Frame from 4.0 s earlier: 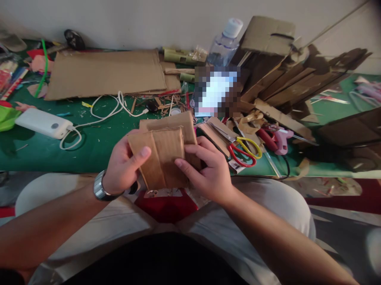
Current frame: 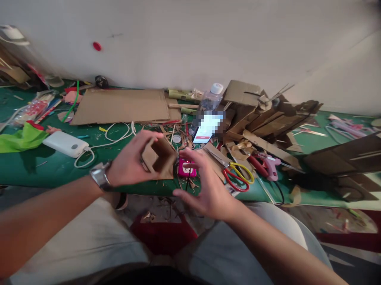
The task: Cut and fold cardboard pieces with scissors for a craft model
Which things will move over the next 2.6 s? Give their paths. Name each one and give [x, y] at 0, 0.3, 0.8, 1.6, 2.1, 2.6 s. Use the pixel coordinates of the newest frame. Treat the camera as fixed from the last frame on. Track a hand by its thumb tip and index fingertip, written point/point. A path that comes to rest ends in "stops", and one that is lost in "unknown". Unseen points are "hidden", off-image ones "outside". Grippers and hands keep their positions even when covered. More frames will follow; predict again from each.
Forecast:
creased tan cardboard piece: [151, 157] [131, 145] [133, 156] [132, 154] [149, 159] [152, 159]
creased brown cardboard piece: [166, 156] [145, 143] [144, 159] [143, 150] [158, 148] hidden
red-handled scissors: [229, 174] [229, 174] [229, 174] [229, 174] [226, 169] [235, 164]
left hand: [163, 171]/[162, 137] [140, 152]/[145, 132] [140, 163]/[149, 153] [136, 165]/[150, 142] [160, 152]/[156, 132] [154, 150]/[150, 148]
right hand: [174, 192]/[184, 148] [198, 168]/[203, 138] [190, 172]/[187, 155] [228, 161]/[228, 159] [225, 180]/[220, 158] [228, 170]/[226, 158]

